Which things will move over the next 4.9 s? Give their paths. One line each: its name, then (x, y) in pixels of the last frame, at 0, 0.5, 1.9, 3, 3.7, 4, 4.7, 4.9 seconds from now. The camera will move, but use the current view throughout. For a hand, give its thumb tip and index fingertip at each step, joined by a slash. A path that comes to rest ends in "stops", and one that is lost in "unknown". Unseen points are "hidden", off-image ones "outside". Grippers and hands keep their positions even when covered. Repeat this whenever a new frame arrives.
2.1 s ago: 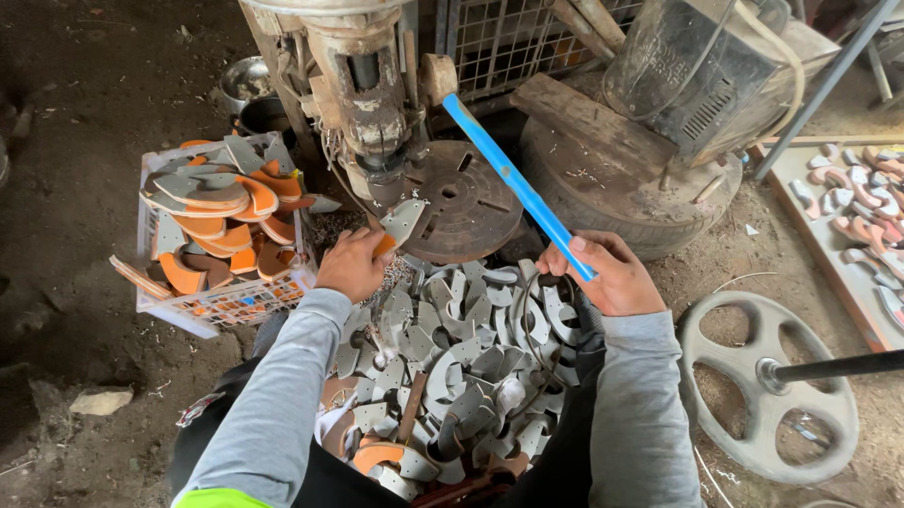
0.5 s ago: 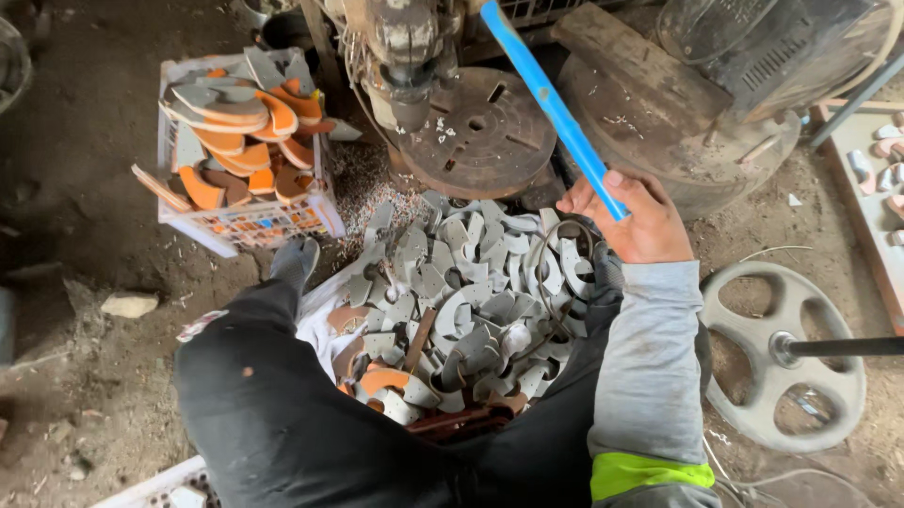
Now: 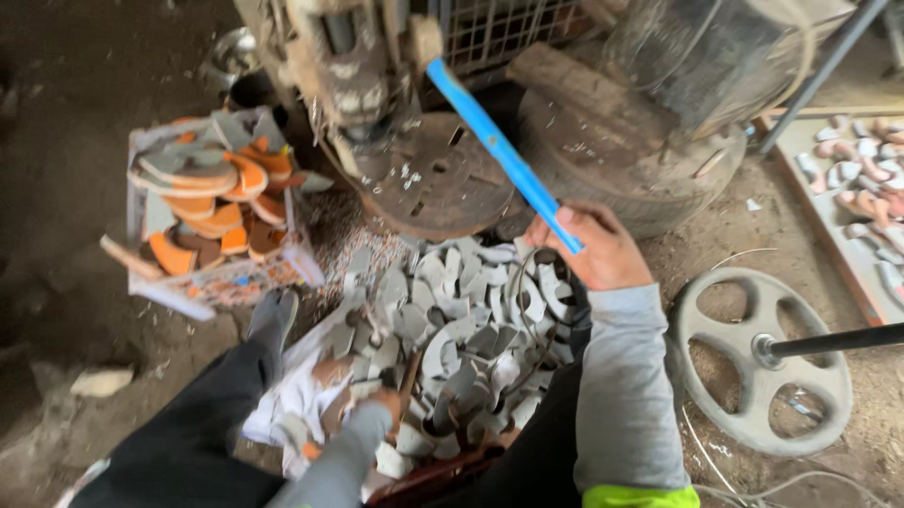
blue drill press lever: (504, 155) (505, 154) (488, 163) (478, 162) (498, 162) (473, 162) (472, 162) (498, 166)
curved orange and grey piece: (406, 374) (442, 327) (377, 202) stops
left hand: (416, 423)/(411, 412) (424, 339)/(407, 354) (374, 235)/(369, 211) stops
right hand: (568, 211)/(542, 227) (566, 212)/(545, 233) (534, 231)/(518, 246) (512, 237)/(512, 247) (558, 225)/(544, 247) (503, 238)/(501, 244) (495, 228)/(493, 233) (541, 232)/(527, 232)

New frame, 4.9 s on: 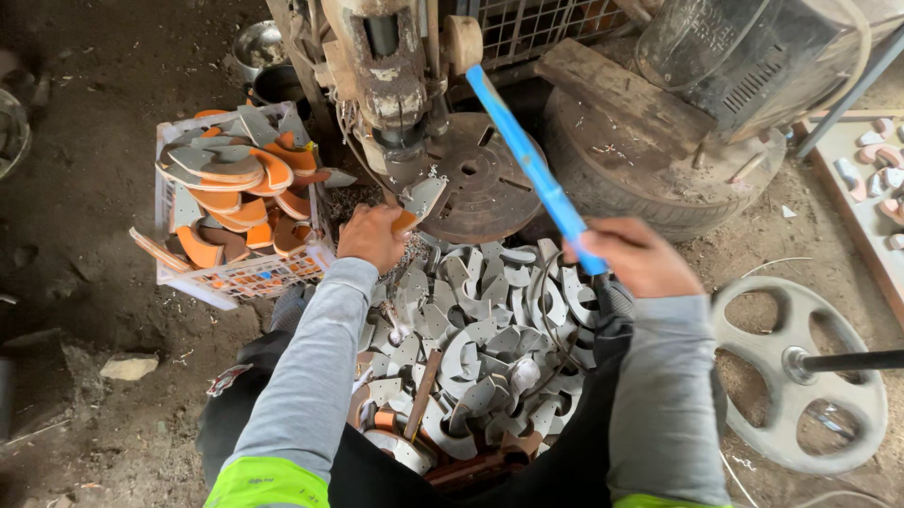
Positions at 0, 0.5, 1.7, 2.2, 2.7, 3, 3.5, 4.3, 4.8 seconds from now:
blue drill press lever: (535, 169) (502, 163) (506, 164) (507, 164) (540, 167) (505, 166) (535, 164) (527, 163) (523, 166)
curved orange and grey piece: (417, 205) (415, 204) (400, 202) (402, 203) (402, 203) (400, 203) (389, 217) stops
left hand: (402, 238)/(398, 211) (403, 237)/(395, 212) (384, 231)/(382, 204) (387, 233)/(385, 206) (386, 232)/(384, 205) (383, 231)/(381, 205) (378, 250)/(373, 223) (382, 251)/(373, 224) (384, 252)/(375, 233)
right hand: (579, 239)/(562, 237) (527, 233)/(524, 236) (532, 239)/(527, 245) (538, 244)/(532, 252) (597, 239)/(574, 237) (531, 240)/(524, 244) (585, 237)/(565, 244) (573, 242)/(561, 252) (562, 247)/(558, 257)

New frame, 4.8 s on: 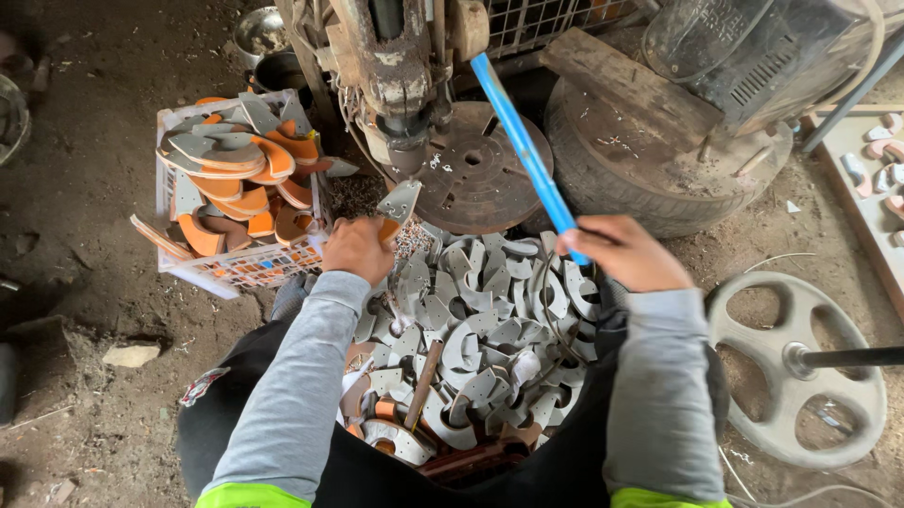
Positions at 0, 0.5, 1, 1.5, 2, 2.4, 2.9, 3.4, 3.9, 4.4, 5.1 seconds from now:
blue drill press lever: (530, 158) (528, 157) (557, 156) (561, 155) (558, 156) (553, 155) (555, 155) (543, 156) (521, 159) (543, 153) (526, 157)
curved orange and grey piece: (395, 210) (397, 209) (399, 211) (454, 255) (480, 275) (503, 296) (426, 250) (403, 206) (402, 205) (396, 205) (385, 217)
left hand: (387, 244)/(379, 225) (388, 243)/(383, 220) (391, 246)/(383, 223) (430, 300)/(463, 262) (448, 321)/(488, 277) (462, 330)/(493, 293) (416, 248)/(423, 248) (392, 201)/(400, 206) (392, 201)/(399, 202) (384, 205)/(391, 208) (372, 214)/(381, 214)
right hand: (567, 241)/(562, 251) (553, 239)/(549, 254) (621, 227)/(600, 247) (624, 220)/(604, 247) (620, 222)/(598, 248) (612, 223)/(593, 245) (613, 223)/(592, 245) (592, 232)/(573, 244) (557, 242)/(555, 256) (610, 218)/(584, 232) (566, 237)/(555, 256)

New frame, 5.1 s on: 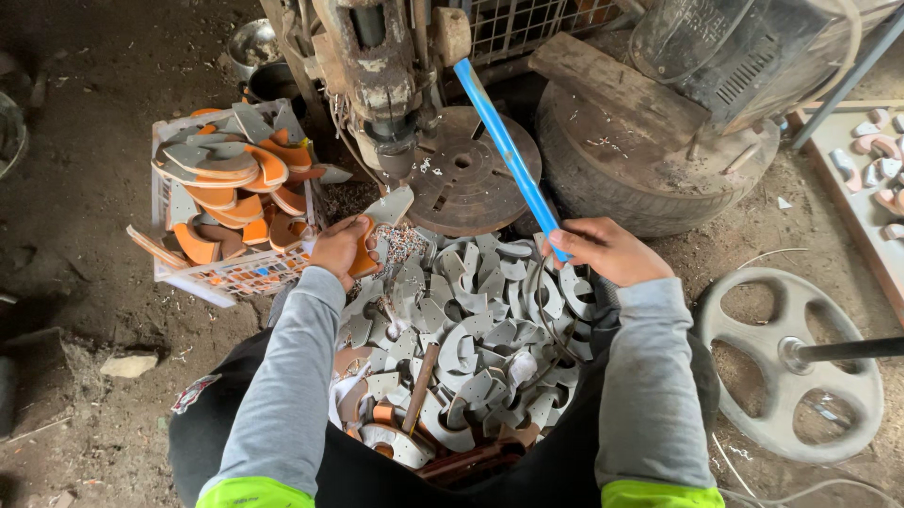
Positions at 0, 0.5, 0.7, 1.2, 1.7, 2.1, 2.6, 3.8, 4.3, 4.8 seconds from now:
blue drill press lever: (511, 159) (526, 159) (516, 160) (493, 157) (526, 155) (532, 156) (533, 157) (534, 147) (535, 149) (539, 157)
curved orange and grey piece: (377, 222) (384, 210) (387, 203) (384, 201) (381, 267) (402, 281) (417, 284) hidden hidden hidden
curved brown and grey piece: hidden hidden hidden hidden hidden hidden hidden hidden (400, 340) (431, 236)
left hand: (364, 220)/(373, 220) (371, 206)/(380, 206) (374, 197)/(384, 197) (375, 196)/(385, 196) (397, 263)/(374, 246) (416, 274)/(390, 293) (416, 258)/(395, 289) (388, 389)/(383, 377) (413, 352)/(399, 352) (425, 264)/(418, 216)
right hand: (553, 236)/(543, 255) (590, 228)/(569, 242) (563, 238)/(559, 263) (529, 228)/(523, 240) (582, 232)/(572, 257) (593, 227)/(576, 250) (596, 225)/(575, 243) (596, 216)/(573, 231) (600, 222)/(574, 239) (603, 222)/(578, 241)

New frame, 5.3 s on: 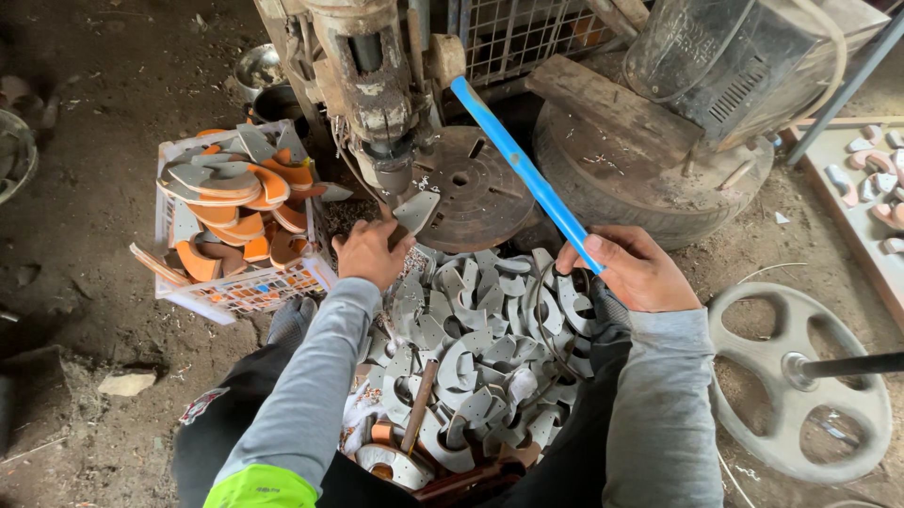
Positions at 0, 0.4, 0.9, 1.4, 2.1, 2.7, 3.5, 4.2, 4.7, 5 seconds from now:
blue drill press lever: (527, 175) (522, 175) (523, 178) (518, 178) (497, 173) (525, 175) (525, 174) (489, 173) (487, 173) (524, 173)
curved brown and grey piece: (411, 217) (412, 212) (411, 214) (410, 214) (412, 214) (397, 210) stops
left hand: (412, 244)/(395, 228) (411, 236)/(395, 219) (408, 239)/(394, 222) (407, 237)/(394, 221) (410, 238)/(394, 220) (393, 232)/(380, 213) (395, 233)/(378, 213) (394, 235)/(379, 215) stops
right hand: (595, 239)/(569, 255) (578, 251)/(562, 265) (568, 246)/(560, 268) (563, 252)/(549, 257) (523, 247)/(525, 248) (580, 240)/(558, 251) (590, 248)/(578, 258) (520, 249)/(523, 256) (521, 250)/(524, 255) (592, 243)/(573, 256)

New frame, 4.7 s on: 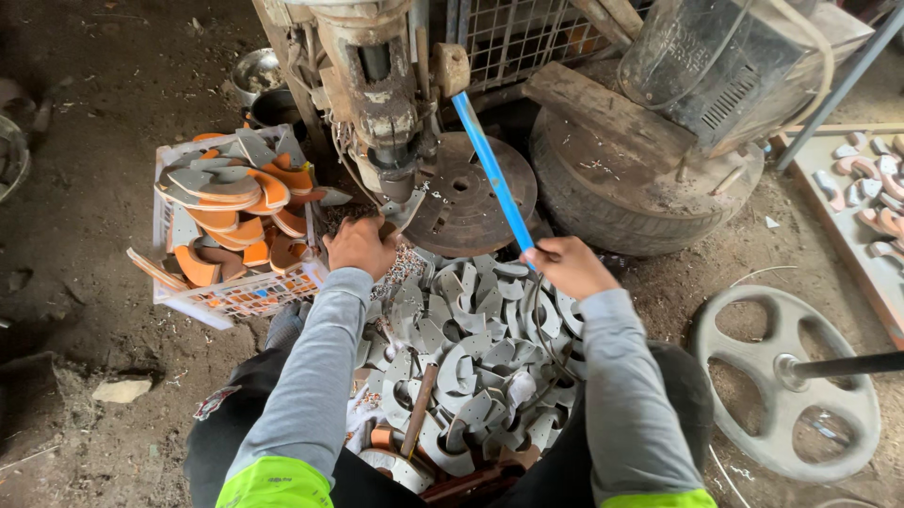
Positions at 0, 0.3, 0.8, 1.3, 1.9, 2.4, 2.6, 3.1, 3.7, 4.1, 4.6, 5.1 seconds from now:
blue drill press lever: (494, 181) (534, 181) (515, 188) (515, 186) (499, 180) (509, 185) (536, 185) (541, 179) (534, 183) stops
curved brown and grey piece: (400, 214) (400, 217) (389, 231) (389, 228) (389, 229) (394, 229) (394, 231) (394, 233) (449, 273) (476, 293) (438, 293) (404, 232)
left hand: (397, 241)/(383, 222) (396, 243)/(380, 221) (387, 256)/(373, 243) (388, 255)/(373, 238) (386, 254)/(373, 237) (389, 254)/(376, 239) (390, 256)/(378, 240) (393, 256)/(378, 240) (440, 310)/(435, 274) (458, 325)/(469, 286) (433, 277)/(439, 286) (400, 225)/(402, 233)
right hand: (527, 256)/(530, 261) (600, 250)/(580, 262) (559, 268)/(546, 274) (554, 267)/(543, 271) (534, 251)/(537, 253) (540, 266)/(535, 268) (605, 257)/(588, 268) (608, 247)/(591, 265) (591, 252)/(570, 266) stops

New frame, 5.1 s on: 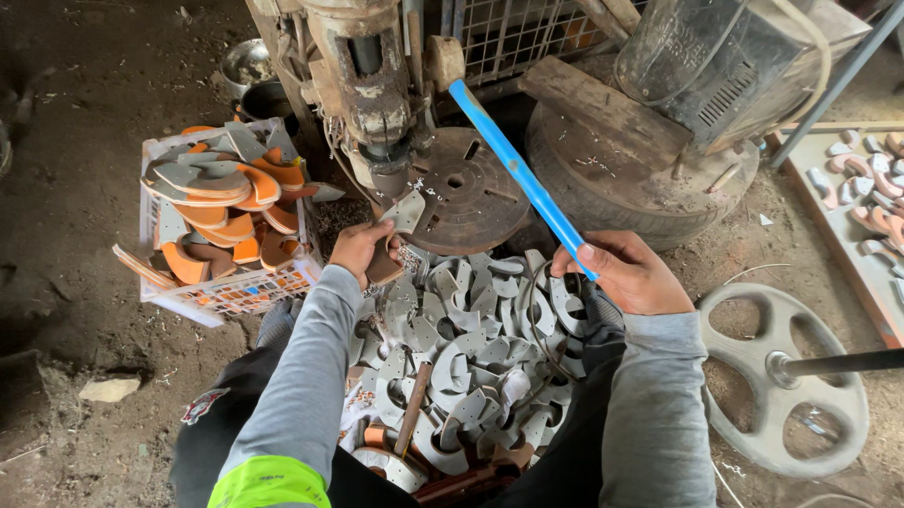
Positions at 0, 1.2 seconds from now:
right hand: (584, 250)/(560, 260) (569, 256)/(561, 279)

